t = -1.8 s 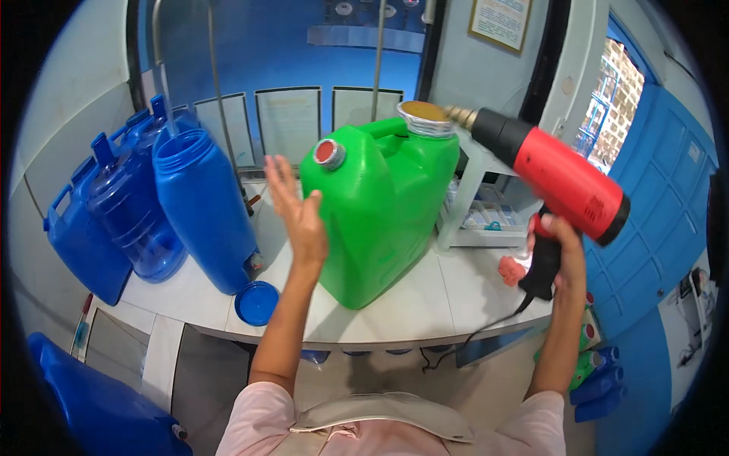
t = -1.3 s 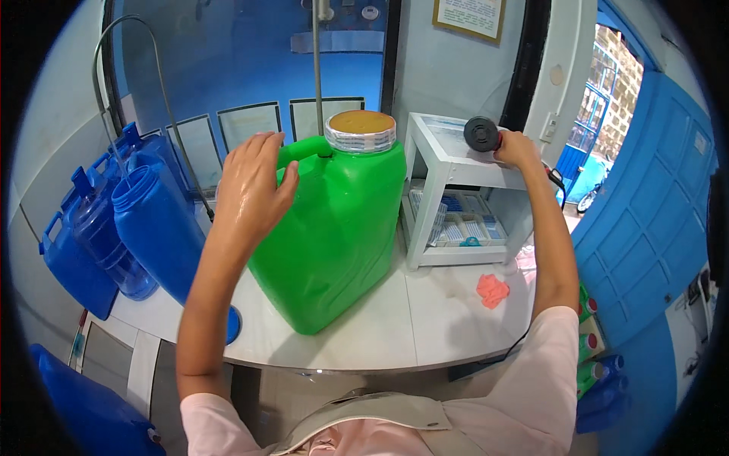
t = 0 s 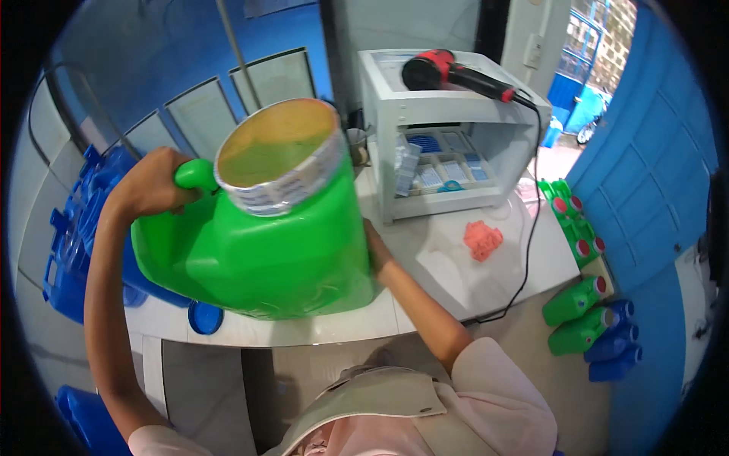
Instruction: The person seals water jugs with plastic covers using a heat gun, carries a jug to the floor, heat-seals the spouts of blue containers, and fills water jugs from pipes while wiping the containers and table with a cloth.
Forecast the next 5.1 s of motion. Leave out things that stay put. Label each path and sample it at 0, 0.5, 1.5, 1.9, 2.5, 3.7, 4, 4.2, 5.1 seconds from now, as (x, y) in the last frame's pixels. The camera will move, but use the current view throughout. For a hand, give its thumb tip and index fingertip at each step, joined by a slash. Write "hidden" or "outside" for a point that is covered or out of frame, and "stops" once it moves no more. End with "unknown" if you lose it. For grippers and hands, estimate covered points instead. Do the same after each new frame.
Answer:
green jug with yellow lid: (268, 228) (277, 295) (412, 431) (397, 418) (460, 404) (584, 359) (584, 359) (584, 359) hidden
left hand: (192, 195)/(194, 179) (169, 287)/(166, 264) outside (397, 434)/(389, 431) (481, 407)/(475, 408) (538, 364)/(536, 359) (519, 377)/(518, 369) (477, 389)/(478, 378) unknown
right hand: (363, 218)/(344, 226) (382, 286)/(361, 288) (468, 411)/(465, 409) outside outside (562, 369)/(565, 367) (526, 365)/(523, 363) (482, 366)/(476, 364) (221, 370)/(221, 367)

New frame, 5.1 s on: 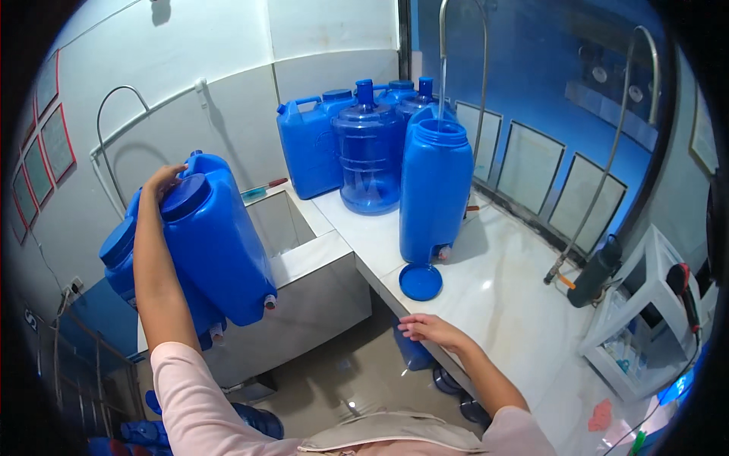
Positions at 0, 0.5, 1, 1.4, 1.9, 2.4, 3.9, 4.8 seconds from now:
blue jug with small blue cap: (222, 242) (248, 232) (392, 285) (501, 271) (515, 245) (585, 269) (565, 259) (546, 263)
dark blue round lid: (185, 197) (267, 220) (512, 344) (530, 334) (542, 328) (568, 359) (556, 382) (556, 382)
left hand: (181, 166)/(181, 179) (227, 150)/(226, 157) (496, 332)/(489, 324) (556, 335)/(553, 325) (561, 308)/(561, 296) (580, 196)/(573, 214) (553, 146)/(561, 168) (345, 376)/(350, 373)
right hand: (406, 325)/(400, 322) (324, 249)/(328, 231) (508, 316)/(464, 329) (525, 326)/(514, 311) (521, 343)/(539, 307) (544, 376)/(575, 357) (581, 268)/(571, 263) (446, 362)/(444, 356)

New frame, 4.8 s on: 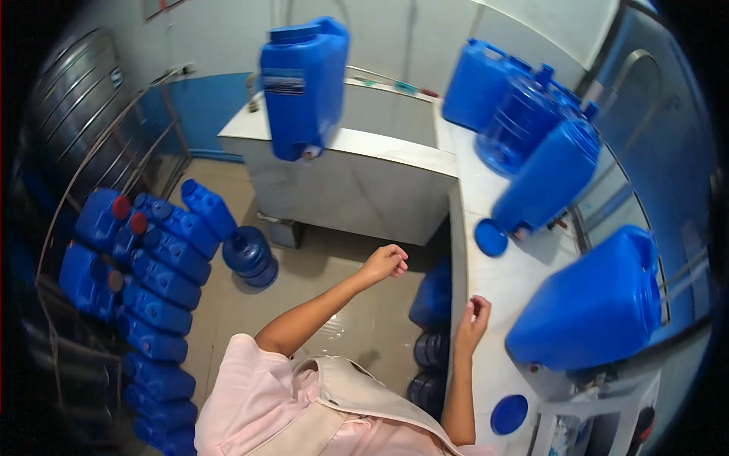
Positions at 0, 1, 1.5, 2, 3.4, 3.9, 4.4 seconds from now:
blue jug with teal-blue lid: (191, 231) (191, 231) (191, 231) (191, 231) (138, 212) (214, 215) (373, 152)
blue jug with blue lid and red tap: (208, 209) (208, 209) (208, 209) (208, 209) (181, 191) (310, 202) (483, 116)
left hand: (390, 256)/(394, 257) (196, 308)/(201, 310) (151, 287)/(155, 287) (177, 225)/(181, 227) (113, 202)/(113, 200) (178, 186)/(185, 173) (359, 87)/(371, 79)
right hand: (471, 306)/(473, 300) (252, 292)/(251, 292) (202, 250)/(203, 250) (203, 205)/(207, 202) (197, 179)/(203, 167) (382, 166)/(366, 144) (504, 87)/(502, 61)

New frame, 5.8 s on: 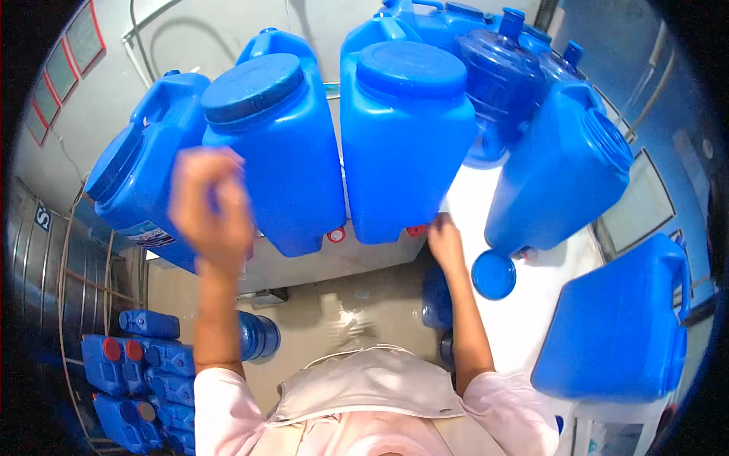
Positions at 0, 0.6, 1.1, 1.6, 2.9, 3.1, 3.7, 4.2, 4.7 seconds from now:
printed plastic seal sleeve: hidden hidden hidden (598, 444) (530, 414) (500, 389) (421, 318) (418, 236) (424, 228)
left hand: (239, 164)/(247, 154) (346, 227)/(343, 218) (397, 293)/(393, 274) (523, 431)/(524, 418) (516, 390)/(514, 385) (486, 364)/(481, 362) (415, 301)/(413, 303) (420, 243)/(422, 231) (425, 239)/(425, 235)
right hand: (439, 216)/(444, 213) (412, 218)/(416, 227) (450, 344)/(452, 330) (592, 432)/(596, 430) (526, 394)/(519, 395) (502, 370)/(496, 373) (436, 319)/(429, 317) (429, 334)/(424, 326) (433, 345)/(428, 338)

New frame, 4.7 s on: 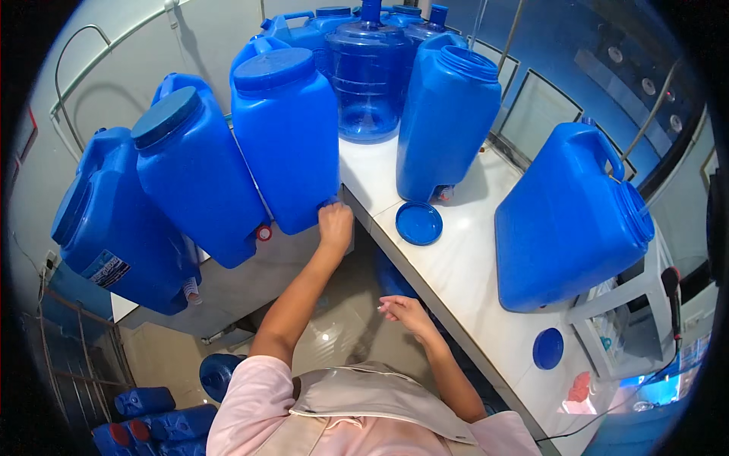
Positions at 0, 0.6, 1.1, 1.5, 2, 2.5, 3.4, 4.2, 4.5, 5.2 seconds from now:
printed plastic seal sleeve: hidden hidden hidden hidden (625, 339) (578, 333) (288, 282) (265, 231) (262, 235) (269, 233)
left hand: (344, 215)/(343, 212) (340, 223)/(340, 221) (441, 295)/(439, 291) (550, 361)/(547, 356) (581, 343)/(577, 344) (556, 329)/(552, 325) (291, 283)/(292, 284) (274, 241)/(277, 236) (266, 248)/(268, 238) (280, 245)/(279, 240)
right hand: (387, 304)/(381, 301) (408, 322)/(403, 316) (553, 350)/(547, 343) (607, 331)/(610, 326) (617, 339)/(619, 335) (563, 340)/(575, 322) (332, 291)/(325, 289) (334, 308)/(329, 303) (334, 314)/(328, 309) (336, 321)/(331, 317)

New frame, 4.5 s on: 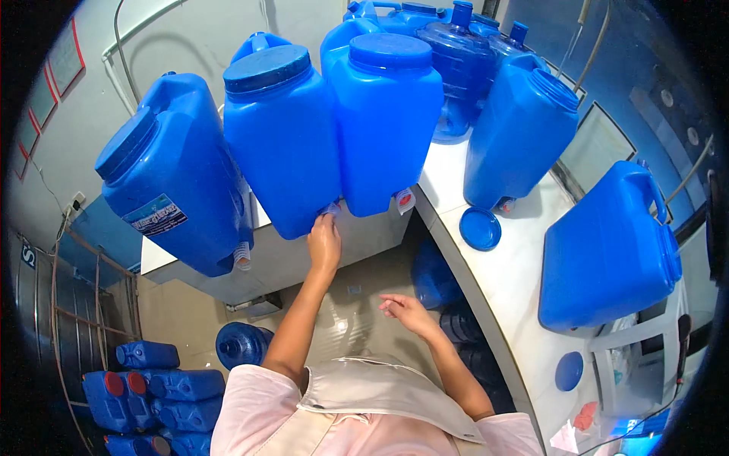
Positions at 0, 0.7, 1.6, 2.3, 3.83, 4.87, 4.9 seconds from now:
red and black heat gun: (683, 337) (683, 337) (683, 337) (688, 320) (463, 256) (456, 254) (456, 255)
left hand: (330, 226)/(333, 216) (341, 225)/(341, 221) (461, 298)/(457, 296) (564, 382)/(558, 382) (383, 213)/(390, 203) (377, 218)/(386, 206) (376, 218)/(384, 207)
right hand: (387, 302)/(380, 296) (388, 309)/(381, 305) (529, 363)/(523, 351) (683, 333)/(686, 330) (449, 281)/(448, 276) (442, 277)/(438, 275) (441, 278)/(437, 276)

